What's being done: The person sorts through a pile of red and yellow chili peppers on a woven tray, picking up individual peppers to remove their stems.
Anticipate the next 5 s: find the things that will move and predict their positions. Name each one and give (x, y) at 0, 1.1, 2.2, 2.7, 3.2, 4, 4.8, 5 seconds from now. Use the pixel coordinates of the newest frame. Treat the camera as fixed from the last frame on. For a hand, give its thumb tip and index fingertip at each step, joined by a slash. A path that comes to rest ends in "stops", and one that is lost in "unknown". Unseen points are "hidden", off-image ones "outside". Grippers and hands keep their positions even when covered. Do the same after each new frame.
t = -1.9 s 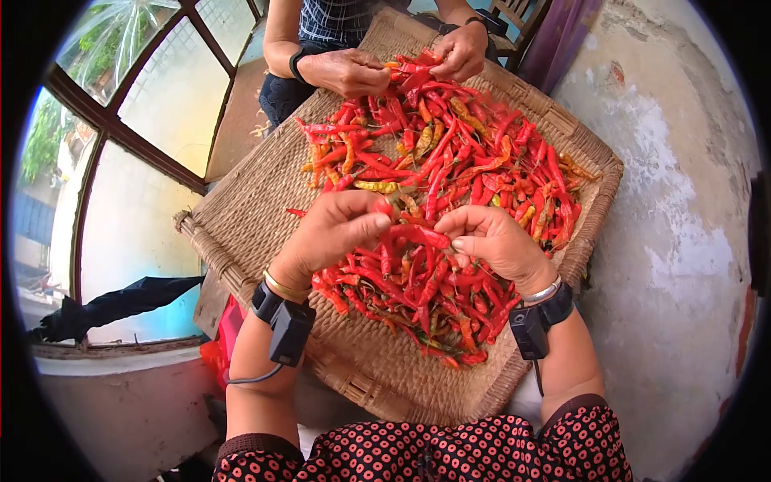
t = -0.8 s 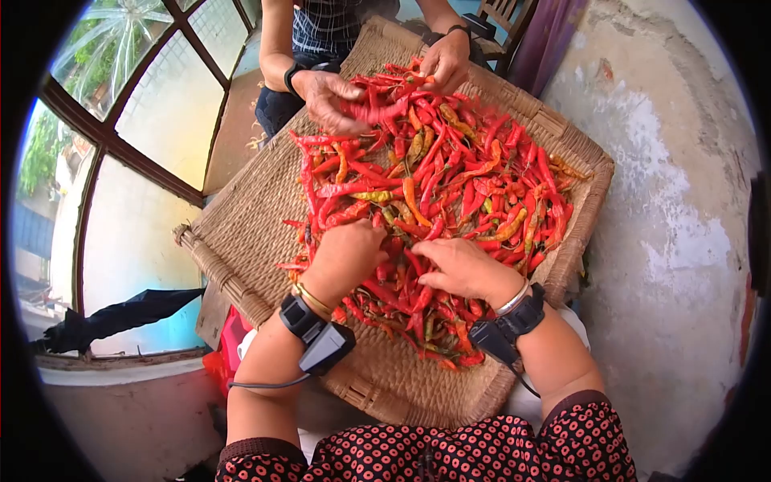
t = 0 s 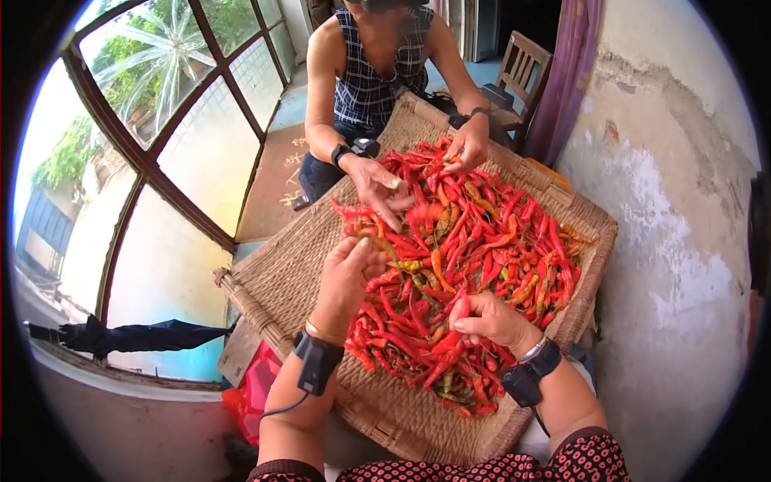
smooth red chili pepper: hidden hidden (435, 344) (446, 329) (430, 279) (400, 239) stops
left hand: (376, 241)/(383, 241) (399, 311)/(405, 296) (367, 252)/(370, 242) (434, 345)/(435, 325) (410, 294)/(413, 281) (380, 245)/(363, 222) (400, 284)/(400, 263) (396, 286)/(397, 272)
right hand: (454, 323)/(455, 329) (451, 357)/(448, 346) (453, 339)/(449, 335) (459, 320)/(452, 317) (472, 293)/(458, 275) (456, 298)/(450, 294) (460, 313)/(459, 282) (464, 316)/(462, 290)

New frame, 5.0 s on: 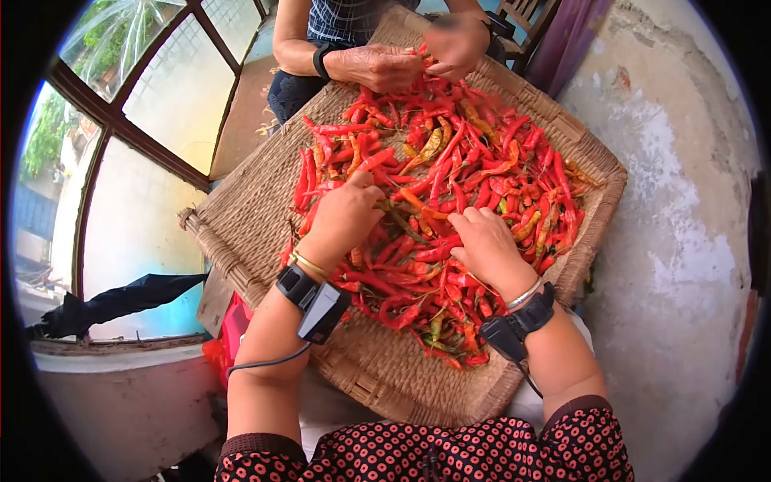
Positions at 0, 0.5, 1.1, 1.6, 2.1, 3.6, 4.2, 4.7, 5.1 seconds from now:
wrinkled yellow chili pepper: (380, 186) (363, 144) (361, 138) stops
slender red chili pepper: hidden (435, 256) (430, 240) (434, 245) (434, 245) hidden hidden hidden hidden
left hand: (377, 215)/(379, 198) (372, 173)/(370, 143) (401, 214)/(397, 220) (400, 251)/(410, 242) (351, 153)/(358, 143) (394, 199)/(389, 179) (428, 274)/(428, 269) (416, 307)/(417, 288) (411, 322)/(414, 306)
right hand: (456, 253)/(455, 222) (461, 246)/(463, 240) (450, 247)/(448, 233) (455, 289)/(461, 275) (446, 275)/(448, 275) (453, 299)/(453, 283) (461, 245)/(455, 241) (445, 320)/(439, 291) (448, 298)/(440, 291)

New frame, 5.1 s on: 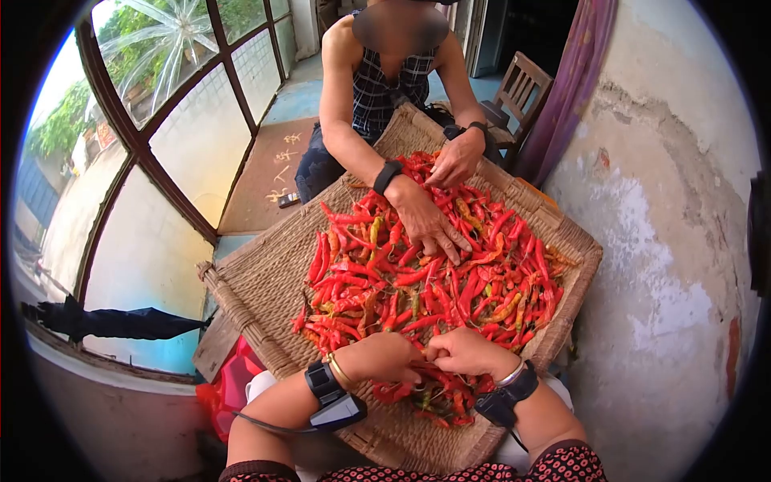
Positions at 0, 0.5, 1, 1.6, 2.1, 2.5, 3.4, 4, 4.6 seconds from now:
red chili pepper: (424, 365) (423, 323) hidden hidden hidden hidden hidden hidden hidden
left hand: (406, 383)/(409, 371) (412, 313)/(401, 322) (372, 325)/(365, 316) (446, 364)/(449, 362) (441, 343)/(433, 354) (400, 304)/(392, 285) (412, 303)/(406, 283) (374, 271)/(367, 261) (394, 300)/(393, 303)
right hand: (439, 364)/(432, 358) (458, 307)/(450, 306) (433, 368)/(422, 355) (471, 298)/(452, 299) (458, 304)/(441, 295) (424, 355)/(423, 337) (440, 335)/(434, 334) (457, 307)/(448, 307) (415, 376)/(424, 362)

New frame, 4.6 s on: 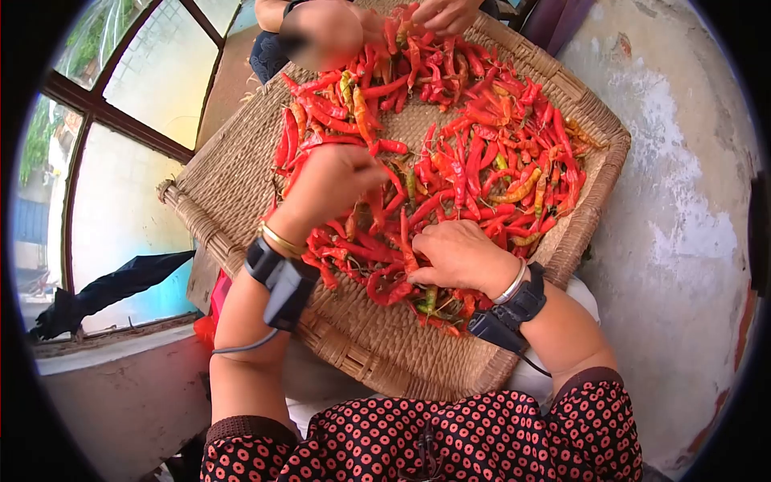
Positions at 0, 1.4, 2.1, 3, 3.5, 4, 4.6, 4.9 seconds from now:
left hand: (378, 173)/(378, 179) (369, 252)/(370, 244) (369, 161)/(378, 165) (378, 203)/(385, 185) (384, 134)/(384, 107) (393, 209)/(394, 203) (331, 153)/(334, 139) (345, 183)/(347, 174)
right hand: (415, 274)/(426, 255) (426, 254)/(429, 245) (429, 192)/(432, 166) (443, 238)/(438, 227) (443, 234)/(442, 228) (428, 213)/(426, 201) (423, 221)/(423, 210) (421, 220)/(422, 202)

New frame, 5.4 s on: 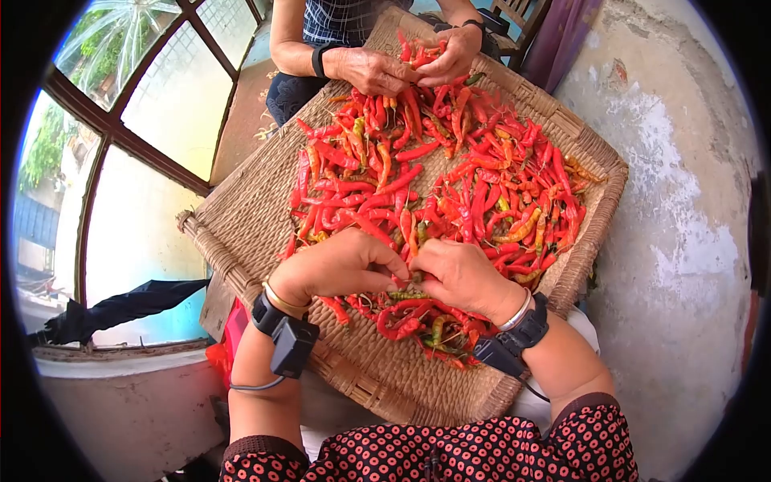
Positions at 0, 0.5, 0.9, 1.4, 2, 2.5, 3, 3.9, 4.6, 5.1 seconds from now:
small yellow-orange chili pepper: hidden (427, 246) (420, 208) hidden hidden hidden hidden hidden hidden hidden
bent red chili pepper: hidden hidden hidden hidden hidden hidden (417, 264) (395, 152) hidden hidden
pale yellow chili pepper: hidden hidden hidden hidden hidden hidden (396, 220) (396, 220) (384, 178) (417, 177)
left hand: (392, 286)/(400, 278) (419, 251)/(422, 227) (408, 227)/(411, 229) (368, 212)/(360, 206) (349, 166)/(332, 134) (365, 242)/(368, 227) (395, 268)/(403, 261) (387, 186)/(385, 170) (377, 197)/(382, 191) (358, 252)/(354, 214)
right hand: (422, 283)/(421, 265) (424, 265)/(423, 262) (449, 226)/(437, 223) (444, 233)/(434, 230) (437, 241)/(428, 236) (433, 248)/(427, 244) (427, 262)/(417, 246) (469, 210)/(454, 210) (442, 235)/(439, 228) (439, 243)/(437, 237)

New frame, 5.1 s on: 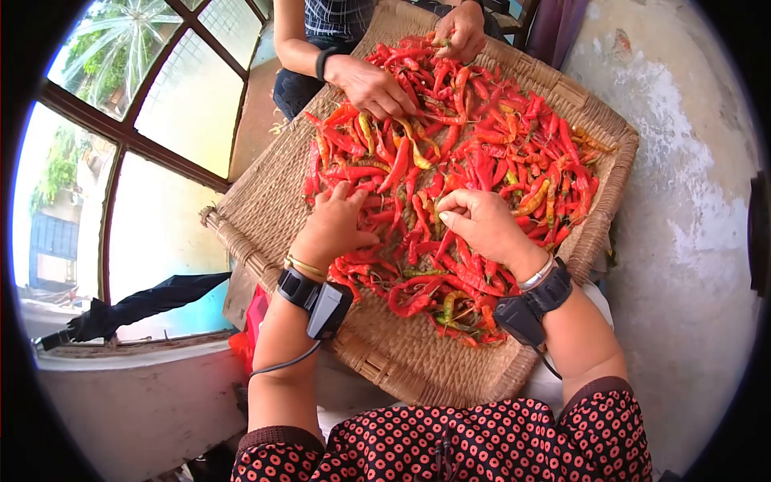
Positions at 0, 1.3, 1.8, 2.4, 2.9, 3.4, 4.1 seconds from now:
long tapered red chili pepper: hidden hidden hidden hidden hidden (336, 220) (321, 206)
left hand: (369, 231)/(363, 195) (352, 124)/(361, 141) (332, 91)/(342, 82) (326, 131)/(329, 137) (337, 153)/(338, 144) (332, 232)/(328, 202) (287, 204)/(286, 191)
right hand: (444, 217)/(443, 211) (441, 228)/(444, 222) (438, 234)/(443, 229) (436, 240)/(440, 229) (434, 246)/(443, 235) (438, 246)/(441, 234) (438, 253)/(439, 238)

